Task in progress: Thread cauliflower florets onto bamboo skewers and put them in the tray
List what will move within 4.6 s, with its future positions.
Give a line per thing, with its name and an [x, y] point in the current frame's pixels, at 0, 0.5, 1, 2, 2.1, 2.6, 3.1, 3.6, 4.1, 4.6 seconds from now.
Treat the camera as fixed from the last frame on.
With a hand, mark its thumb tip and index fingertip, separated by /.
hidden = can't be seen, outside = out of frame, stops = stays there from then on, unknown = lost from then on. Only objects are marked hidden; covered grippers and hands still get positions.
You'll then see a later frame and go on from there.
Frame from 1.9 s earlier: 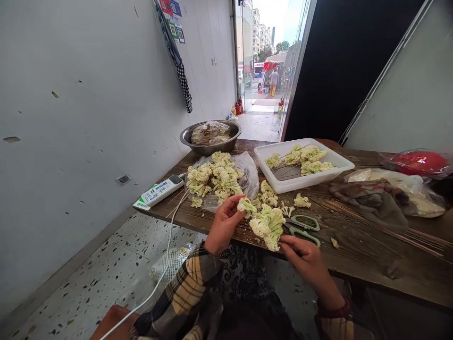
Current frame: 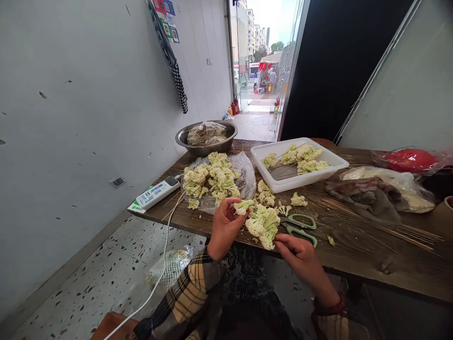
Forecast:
small cauliflower floret: [243, 206] [243, 206] [245, 209] [249, 214] [250, 215] [253, 217] hidden hidden hidden hidden
left hand: [251, 211]/[242, 203] [250, 211]/[241, 203] [250, 218]/[245, 206] [245, 222]/[251, 212] [245, 221]/[252, 212] [246, 223]/[258, 216] [235, 204]/[236, 193] [253, 214]/[255, 210] [250, 212]/[251, 212] [251, 208]/[252, 209]

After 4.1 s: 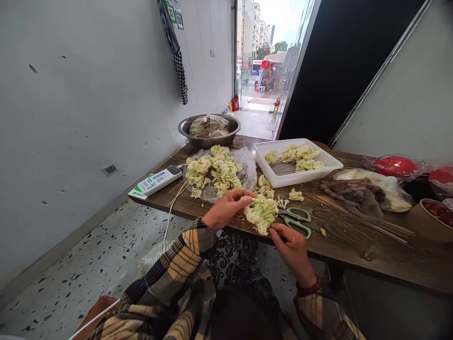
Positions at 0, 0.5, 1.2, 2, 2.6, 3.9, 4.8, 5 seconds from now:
small cauliflower floret: [248, 199] [249, 197] [248, 198] [247, 197] [231, 183] [250, 192] [247, 191] [248, 188]
left hand: [255, 200]/[255, 200] [255, 197]/[255, 199] [256, 203]/[256, 200] [255, 202]/[254, 197] [242, 187]/[238, 183] [251, 191]/[254, 183] [250, 191]/[249, 184] [249, 190]/[248, 185]

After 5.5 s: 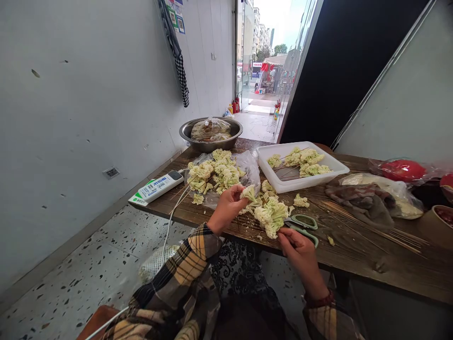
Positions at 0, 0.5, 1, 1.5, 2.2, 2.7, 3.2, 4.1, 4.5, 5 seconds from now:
bamboo skewer loaded with cauliflower: [272, 216] [265, 216] [265, 216] [287, 201] [283, 193] [280, 193] [284, 194] [284, 195] [287, 193] [274, 215]
small cauliflower floret: [249, 194] [252, 195] [250, 195] [257, 202] [261, 210] [254, 210] [262, 208] [266, 211] [261, 210] [251, 195]
left hand: [254, 198]/[249, 195] [249, 203]/[253, 194] [248, 201]/[251, 198] [255, 203]/[257, 201] [259, 213]/[264, 212] [250, 212]/[254, 209] [256, 210]/[253, 207] [271, 218]/[271, 221] [267, 218]/[267, 221] [251, 201]/[253, 201]
right hand: [279, 236]/[275, 235] [274, 235]/[271, 236] [276, 232]/[271, 233] [285, 219]/[285, 221] [272, 208]/[278, 209] [271, 209]/[276, 211] [274, 212]/[282, 212] [275, 215]/[280, 213] [280, 210]/[285, 210] [284, 233]/[281, 233]

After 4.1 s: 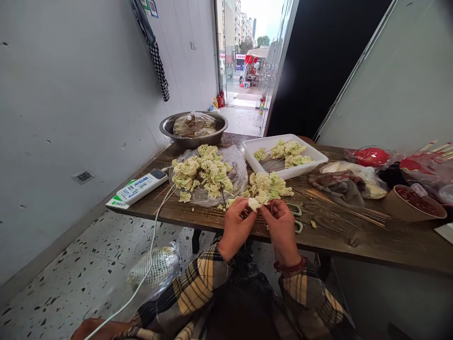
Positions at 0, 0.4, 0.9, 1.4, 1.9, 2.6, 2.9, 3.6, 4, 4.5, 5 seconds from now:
bamboo skewer loaded with cauliflower: [270, 187] [273, 184] [262, 207] [259, 209] [258, 209] [258, 210] [258, 211] [259, 211] [261, 211] stops
small cauliflower floret: [253, 203] [248, 203] [238, 189] [252, 189] [251, 189] [250, 189] [250, 190] [251, 192] [254, 191] [255, 193] [259, 194]
left hand: [258, 209]/[258, 212] [254, 210]/[254, 213] [238, 194]/[240, 194] [250, 192]/[250, 194] [248, 192]/[247, 190] [249, 194]/[246, 191] [249, 195]/[248, 194] [253, 199]/[250, 200] [252, 195]/[252, 196] [253, 197]/[252, 200] [260, 200]/[257, 204]
right hand: [261, 206]/[267, 204] [267, 201]/[272, 200] [271, 222]/[269, 223] [269, 224]/[265, 227] [269, 225]/[264, 227] [269, 225]/[264, 227] [268, 226]/[264, 228] [269, 226]/[266, 229] stops

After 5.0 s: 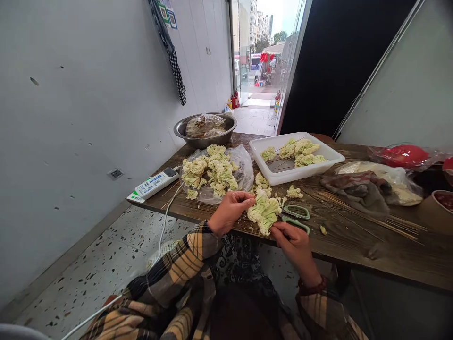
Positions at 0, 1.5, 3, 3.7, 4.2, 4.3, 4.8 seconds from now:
bamboo skewer loaded with cauliflower: [264, 212] [289, 231] [330, 204] [325, 206] [320, 207] [315, 208] [260, 213]
small cauliflower floret: hidden hidden [253, 185] [259, 186] [251, 184] [249, 184] [240, 189]
left hand: [259, 200]/[256, 203] [283, 217]/[286, 223] [252, 183]/[250, 185] [258, 186]/[258, 186] [253, 184]/[252, 186] [250, 183]/[248, 184] [237, 186]/[238, 187]
right hand: [272, 228]/[269, 231] [293, 252]/[292, 257] [327, 220]/[325, 225] [324, 223]/[322, 227] [319, 225]/[319, 228] [315, 226]/[315, 230] [268, 228]/[266, 235]

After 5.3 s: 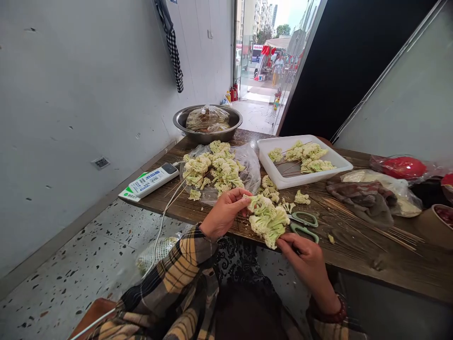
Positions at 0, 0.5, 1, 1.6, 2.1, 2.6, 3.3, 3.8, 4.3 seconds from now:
left hand: [254, 198]/[253, 198] [256, 198]/[255, 199] [256, 200]/[255, 201] [256, 206]/[256, 207] [258, 206]/[259, 205] [258, 205]/[256, 209] [261, 211]/[258, 213] [266, 214]/[259, 219] [263, 205]/[262, 204]
right hand: [279, 241]/[277, 247] [282, 242]/[279, 247] [281, 243]/[277, 248] [282, 246]/[279, 250] [278, 244]/[275, 252] [278, 247]/[275, 252] [283, 250]/[280, 256] [281, 251]/[279, 259] [275, 242]/[273, 249]

